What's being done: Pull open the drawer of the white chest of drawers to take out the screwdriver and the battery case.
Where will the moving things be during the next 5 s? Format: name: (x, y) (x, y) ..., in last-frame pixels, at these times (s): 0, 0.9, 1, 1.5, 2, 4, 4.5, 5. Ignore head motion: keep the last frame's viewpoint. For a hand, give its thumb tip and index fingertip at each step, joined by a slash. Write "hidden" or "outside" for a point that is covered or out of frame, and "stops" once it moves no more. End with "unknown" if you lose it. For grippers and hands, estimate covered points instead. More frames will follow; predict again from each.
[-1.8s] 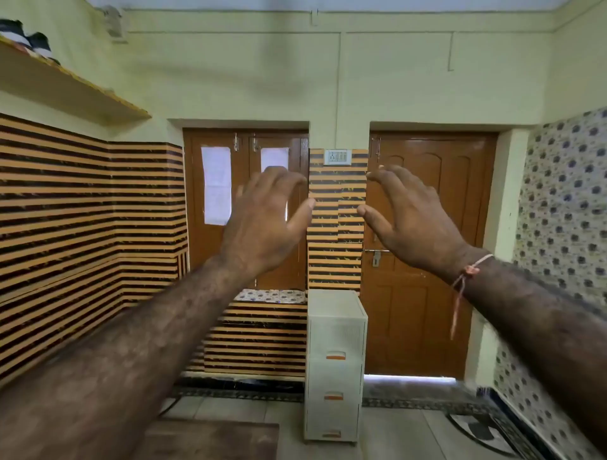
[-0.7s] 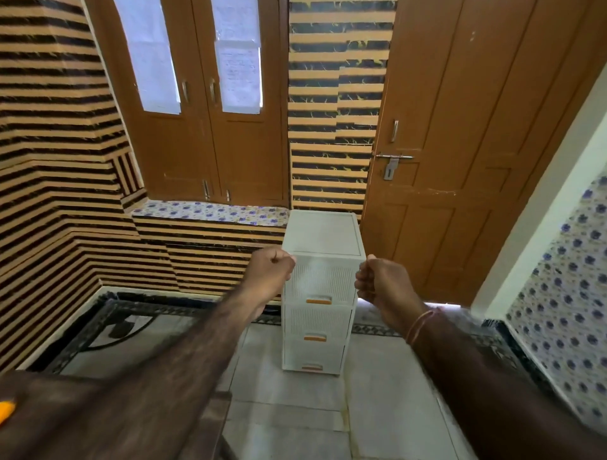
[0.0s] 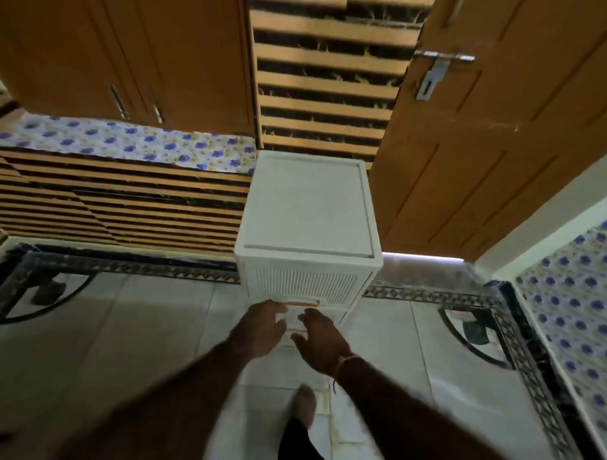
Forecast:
white ribbed drawer flap with orange handle: (303, 285) (298, 300) (299, 302) (302, 310) (308, 285) (304, 274) stops
left hand: (286, 322)/(286, 311) (298, 336)/(298, 322) (296, 350)/(299, 334) (287, 358)/(296, 352) (294, 301)/(299, 280) unknown
right hand: (294, 332)/(301, 315) (308, 342)/(302, 328) (309, 356)/(299, 339) (311, 367)/(302, 350) (317, 312)/(322, 285) unknown

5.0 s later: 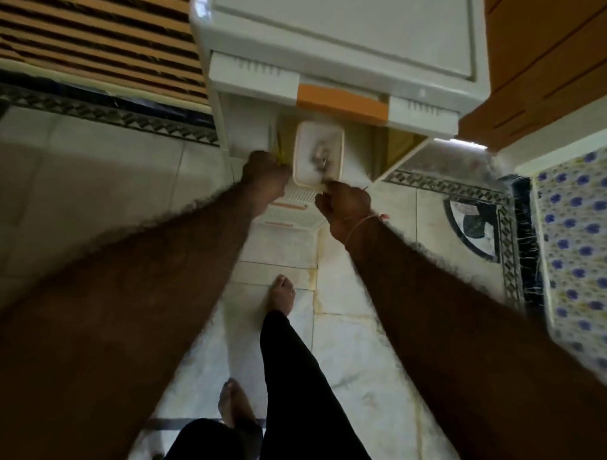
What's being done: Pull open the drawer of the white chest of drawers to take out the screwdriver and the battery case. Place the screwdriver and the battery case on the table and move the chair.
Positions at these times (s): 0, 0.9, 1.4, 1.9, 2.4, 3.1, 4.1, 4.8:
yellow screwdriver: (281, 150) outside outside outside outside outside outside outside
white plastic battery case: (319, 156) outside outside outside outside outside outside outside
left hand: (292, 168)/(285, 174) outside outside outside outside outside outside unknown
right hand: (325, 189)/(324, 187) outside/(20, 172) outside outside outside outside outside unknown

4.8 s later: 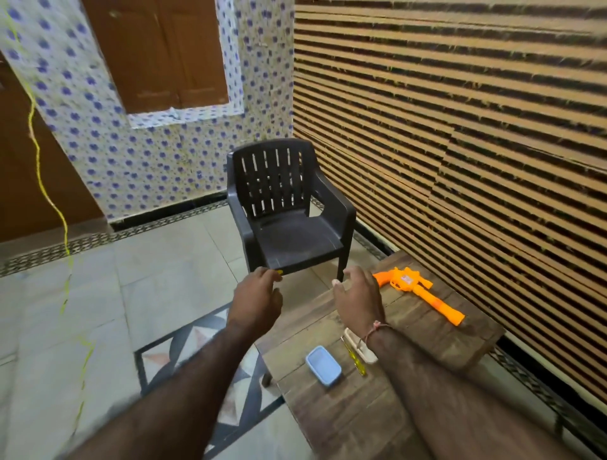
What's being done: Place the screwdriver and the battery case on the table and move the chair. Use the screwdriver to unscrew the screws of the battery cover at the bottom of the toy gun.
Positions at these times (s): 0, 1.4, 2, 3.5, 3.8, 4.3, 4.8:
white plastic battery case: (358, 346) (358, 346) (358, 346) (358, 346) (358, 346) (363, 343) (354, 285)
left hand: (280, 285)/(282, 274) (261, 158)/(266, 154) (327, 166)/(328, 167) (383, 305)/(387, 317) (384, 327)/(389, 333) (373, 340)/(370, 340) (361, 278)/(362, 288)
right hand: (335, 281)/(342, 274) (296, 151)/(297, 157) (347, 169)/(336, 170) (357, 320)/(350, 307) (358, 339)/(355, 337) (355, 346)/(355, 348) (344, 284)/(349, 285)

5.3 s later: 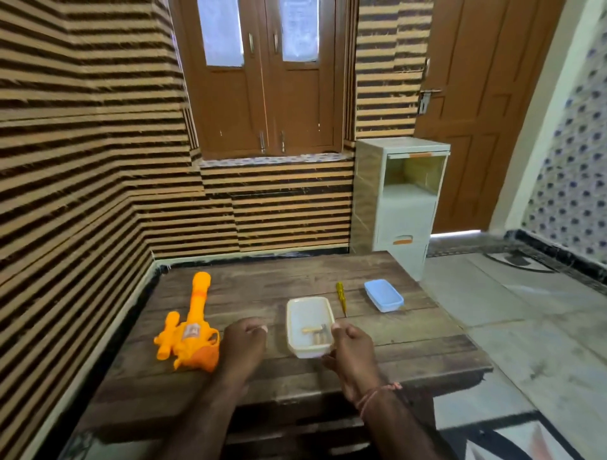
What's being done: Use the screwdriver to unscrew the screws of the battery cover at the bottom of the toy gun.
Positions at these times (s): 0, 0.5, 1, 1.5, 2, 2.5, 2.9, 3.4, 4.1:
yellow screwdriver: (341, 296) (341, 296) (343, 295) (324, 259) (226, 353) (244, 356) (279, 367) (304, 339) (290, 397)
white plastic battery case: (310, 325) (314, 313) (307, 312) stops
orange toy gun: (193, 328) (193, 328) (189, 325) (196, 328) (192, 329) (198, 327) (221, 327) (215, 327) (208, 325)
left hand: (267, 329)/(273, 337) (211, 329)/(213, 322) (217, 312)/(218, 304) (195, 319)/(191, 312) (174, 330)/(174, 322) (179, 341)/(165, 354) (233, 336)/(247, 332) (218, 340)/(237, 332) (221, 346)/(234, 331)
right hand: (332, 329)/(321, 334) (331, 309)/(328, 318) (340, 302)/(346, 304) (316, 275)/(313, 276) (215, 376)/(231, 349) (217, 385)/(236, 358) (248, 397)/(259, 347) (270, 345)/(268, 356) (260, 391)/(261, 388)

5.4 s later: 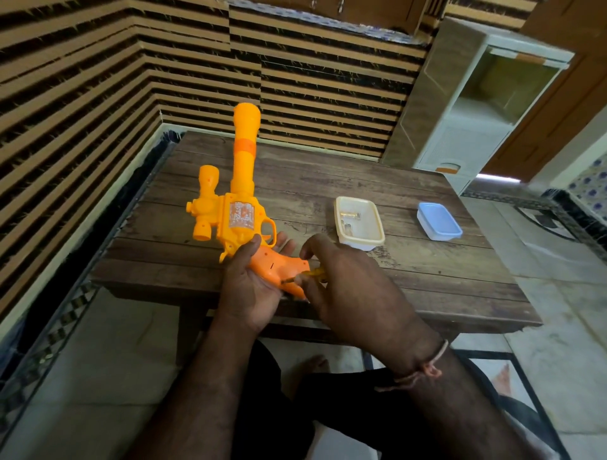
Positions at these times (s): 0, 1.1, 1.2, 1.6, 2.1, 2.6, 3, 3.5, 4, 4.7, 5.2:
yellow screwdriver: (309, 275) (296, 265) (299, 258) (298, 261) (294, 254) (294, 258) (296, 258) (299, 250) (307, 262) (311, 260) (302, 264)
right hand: (299, 272)/(298, 254) (293, 245)/(295, 237) (296, 255)/(283, 237) (296, 259)/(278, 237) (293, 257)/(276, 234) (291, 238)/(292, 226) (301, 258)/(280, 246) (288, 254)/(290, 239) (301, 259)/(304, 248) (308, 270)/(301, 249) (296, 252)/(303, 251)

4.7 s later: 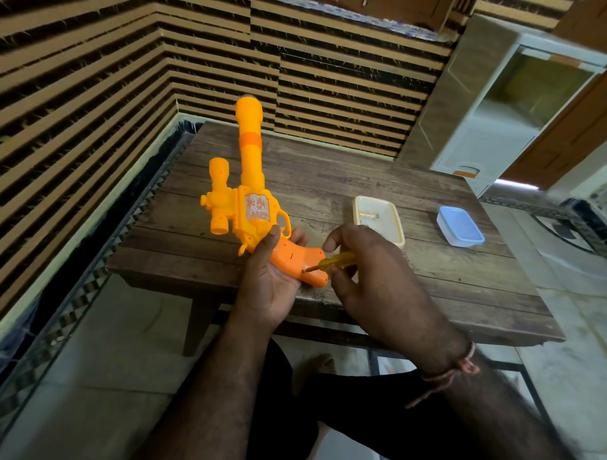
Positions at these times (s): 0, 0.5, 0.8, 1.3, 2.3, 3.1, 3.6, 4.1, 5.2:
yellow screwdriver: (334, 262) (325, 265) (332, 262) (332, 263) (321, 255) stops
right hand: (331, 272)/(325, 250) (320, 252)/(326, 252) (338, 269)/(324, 252) (327, 268)/(321, 257) (320, 237)/(319, 232) (320, 244)/(315, 231) (324, 248)/(315, 229) (312, 238)/(321, 236) (319, 244)/(322, 233)

